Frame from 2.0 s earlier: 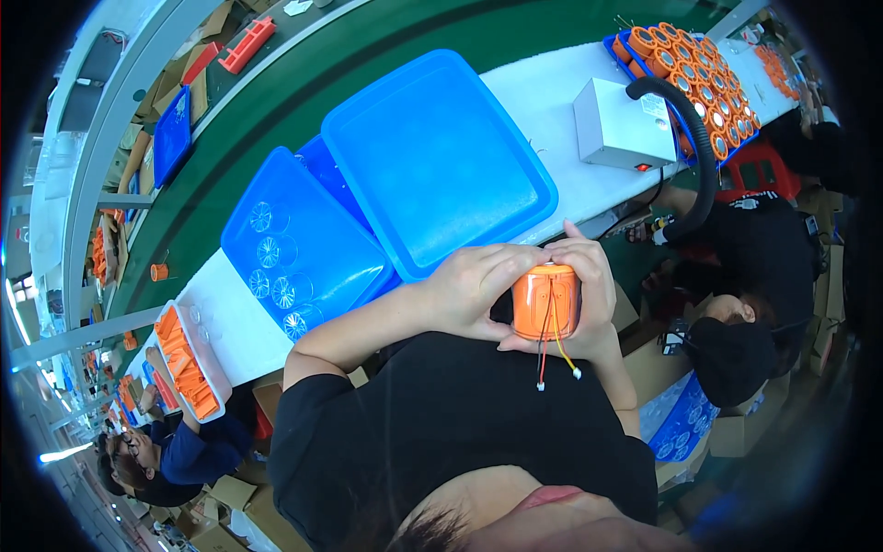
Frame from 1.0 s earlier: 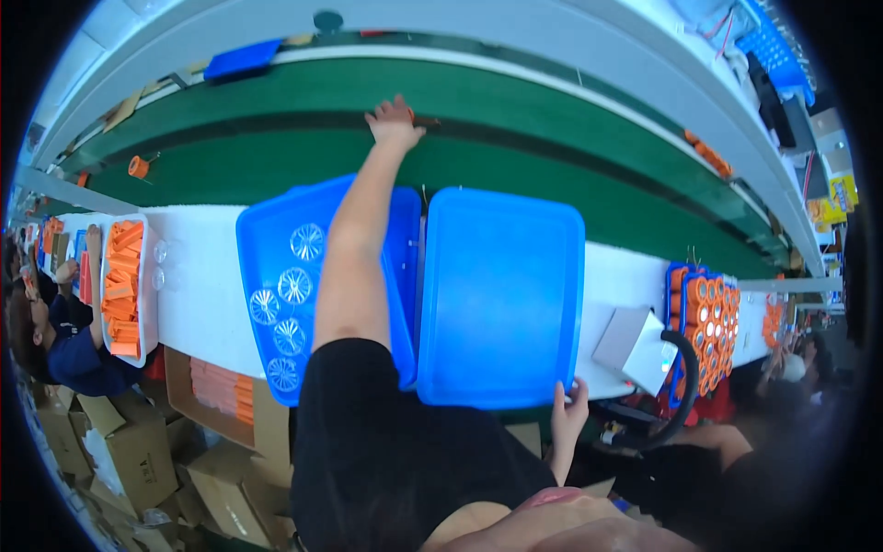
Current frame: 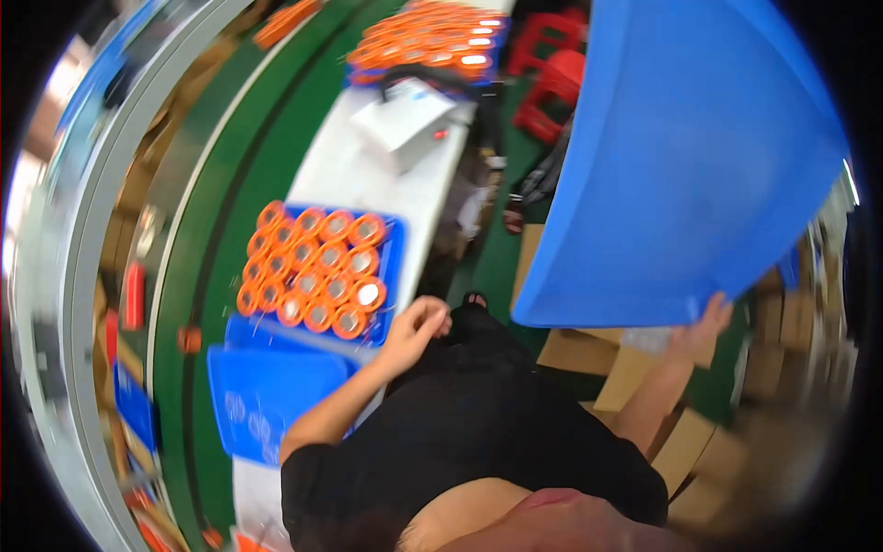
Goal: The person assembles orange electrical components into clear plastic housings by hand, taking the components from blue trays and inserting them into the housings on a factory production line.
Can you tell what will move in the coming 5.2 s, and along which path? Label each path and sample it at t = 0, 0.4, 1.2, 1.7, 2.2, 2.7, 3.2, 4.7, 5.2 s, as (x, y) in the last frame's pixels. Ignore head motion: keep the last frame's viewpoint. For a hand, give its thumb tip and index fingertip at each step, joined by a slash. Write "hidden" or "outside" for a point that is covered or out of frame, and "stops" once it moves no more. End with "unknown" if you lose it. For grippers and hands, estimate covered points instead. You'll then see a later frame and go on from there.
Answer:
empty blue tray: (690, 166) (627, 259) (641, 354) (653, 329) (637, 329) (670, 349) (691, 341) hidden hidden
blue tray of orange components: (421, 58) (421, 58) (421, 58) (421, 58) (421, 58) (421, 58) (421, 58) (437, 94) (431, 115)
left hand: (438, 312)/(443, 312) (426, 311)/(431, 312) (464, 340)/(468, 322) (466, 328)/(469, 310) (469, 330)/(468, 312) (514, 355)/(511, 337) (477, 282)/(470, 265) (262, 243)/(266, 242) (331, 99)/(331, 114)
right hand: (716, 289)/(718, 271) (596, 305)/(590, 285) (597, 400)/(593, 393) (610, 382)/(605, 373) (603, 378)/(594, 380) (650, 379)/(655, 384) (572, 179)/(565, 175) (515, 102)/(514, 112) (516, 124)/(512, 131)

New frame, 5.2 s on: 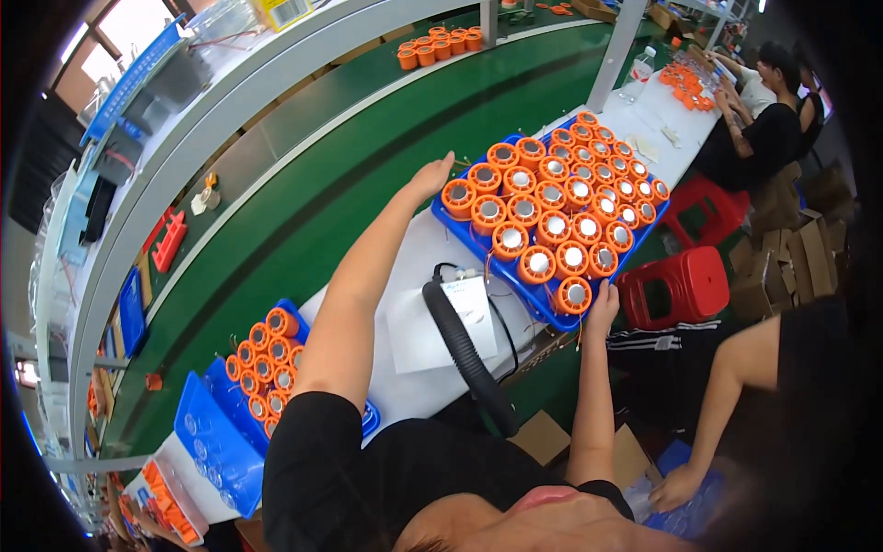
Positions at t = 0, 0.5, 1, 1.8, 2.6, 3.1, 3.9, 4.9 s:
blue tray of orange components: (531, 230) (531, 237) (534, 238) (537, 217) (486, 181) (439, 131) (406, 155) (411, 164)
left hand: (453, 153)/(447, 166) (483, 160)/(473, 175) (491, 166)/(483, 180) (478, 150)/(446, 154) (416, 121)/(413, 141) (374, 120)/(387, 146) (363, 200)/(372, 193) (351, 229)/(367, 227)

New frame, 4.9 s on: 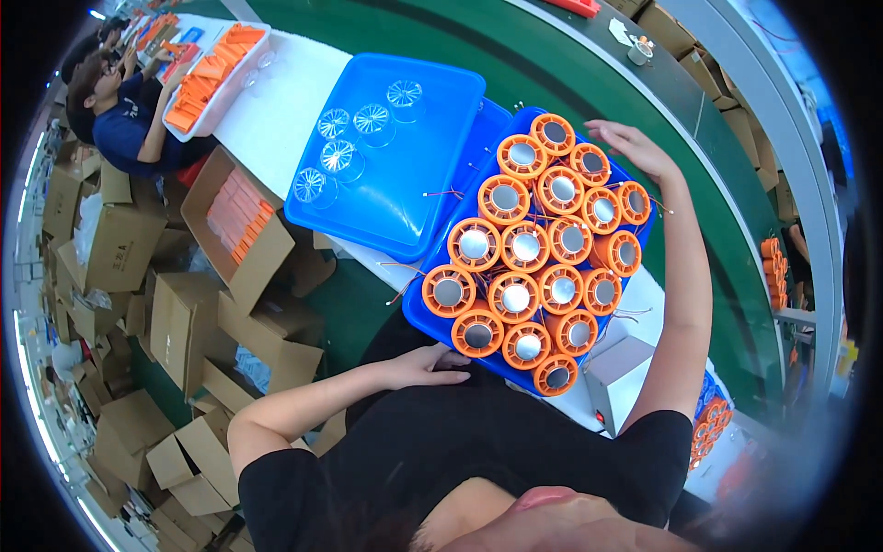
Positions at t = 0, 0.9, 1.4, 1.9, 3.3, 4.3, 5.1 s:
orange wired component: (521, 156) (529, 157) (284, 139) (276, 273) (500, 452) (533, 445) (531, 435)
clear plastic housing: (404, 98) (404, 98) (404, 98) (406, 90) hidden (529, 457) (484, 503)
left hand: (463, 380)/(474, 351) (542, 178)/(527, 134) (259, 135)/(291, 120) (258, 249)/(288, 261) (520, 432)/(512, 449) (550, 432)/(537, 449) (534, 441)/(540, 430)
right hand: (601, 130)/(590, 130) (697, 369)/(704, 346) (478, 147)/(481, 126) (396, 112)/(385, 70) (521, 462)/(528, 453) (544, 468)/(545, 463) (491, 521)/(501, 511)

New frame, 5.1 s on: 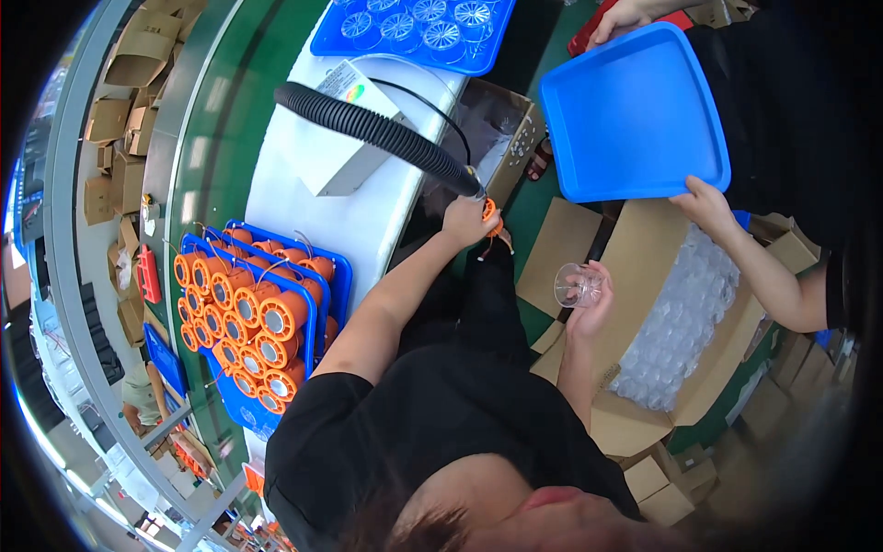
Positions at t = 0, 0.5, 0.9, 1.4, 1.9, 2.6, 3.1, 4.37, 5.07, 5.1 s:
orange wired component: (487, 215) (424, 320) (420, 370) (440, 437) (379, 463) (343, 485) (359, 508) (207, 456) (217, 410) (217, 410)
clear plastic housing: (578, 286) (466, 392) (425, 458) (467, 458) (383, 475) (343, 492) (360, 511) (208, 449) (215, 416) (215, 416)
left hand: (494, 210)/(482, 201) (396, 313)/(419, 315) (409, 374)/(402, 352) (435, 450)/(425, 427) (357, 467)/(364, 449) (313, 508)/(323, 475) (323, 523)/(327, 478) (217, 446)/(197, 446) (200, 387)/(176, 374) (205, 387)/(180, 374)
right hand: (607, 278)/(592, 260) (472, 417)/(487, 376) (427, 469)/(423, 479) (473, 472)/(479, 431) (396, 483)/(372, 468) (364, 493)/(340, 472) (377, 526)/(336, 499) (282, 491)/(261, 470) (258, 469)/(243, 455) (258, 471)/(243, 458)

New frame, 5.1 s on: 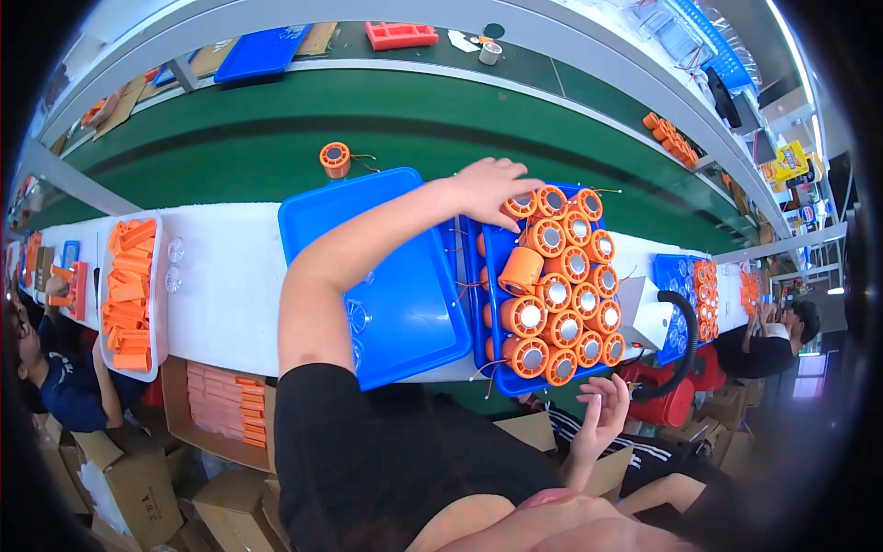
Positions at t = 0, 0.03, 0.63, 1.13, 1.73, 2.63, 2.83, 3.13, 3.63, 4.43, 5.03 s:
orange wired component: (519, 203) (517, 204) (315, 284) (312, 420) (546, 459) (597, 401) (595, 389) (599, 379) (594, 394) (591, 417) (544, 451)
clear plastic housing: hidden hidden hidden (345, 278) (622, 430) (607, 385) (618, 393) (625, 438) (627, 438) (630, 436) (563, 468)
left hand: (506, 216)/(524, 174) (513, 228)/(534, 189) (263, 286)/(314, 275) (258, 418)/(296, 409) (591, 433)/(595, 454) (621, 389)/(624, 403) (615, 380)/(619, 393) (617, 374)/(620, 386) (614, 403)/(614, 388) (617, 415)/(613, 406) (559, 463)/(574, 444)
right hand: (597, 398)/(615, 376) (597, 400)/(614, 379) (418, 412)/(402, 376) (334, 285)/(351, 254) (646, 439)/(640, 420) (620, 385)/(613, 382) (631, 396)/(626, 395) (640, 441)/(637, 435) unknown

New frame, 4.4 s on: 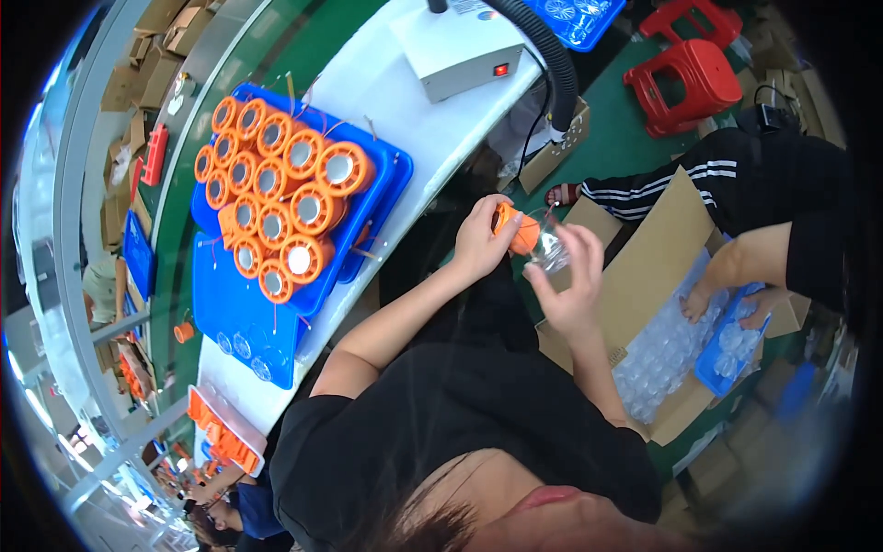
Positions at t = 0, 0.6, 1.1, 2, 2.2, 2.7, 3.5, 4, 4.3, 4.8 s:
orange wired component: (516, 229) (346, 392) (313, 411) (329, 388) (325, 395) (321, 402) (318, 412) (310, 412) (316, 431) (300, 428)
clear plastic housing: (549, 241) (381, 394) (328, 420) (339, 394) (330, 398) (325, 405) (322, 415) (314, 416) (318, 434) (302, 431)
left hand: (515, 216)/(505, 204) (344, 394)/(336, 369) (306, 415)/(295, 393) (292, 375)/(314, 362) (295, 379)/(317, 367) (296, 387)/(309, 376) (289, 395)/(309, 383) (281, 397)/(301, 380) (295, 406)/(314, 372) (311, 451)/(286, 400)
right hand: (534, 268)/(557, 230) (386, 401)/(387, 362) (331, 432)/(335, 391) (352, 411)/(351, 364) (344, 410)/(332, 370) (344, 403)/(331, 395) (332, 431)/(321, 393) (326, 432)/(313, 397) (322, 452)/(297, 403) (307, 448)/(282, 410)

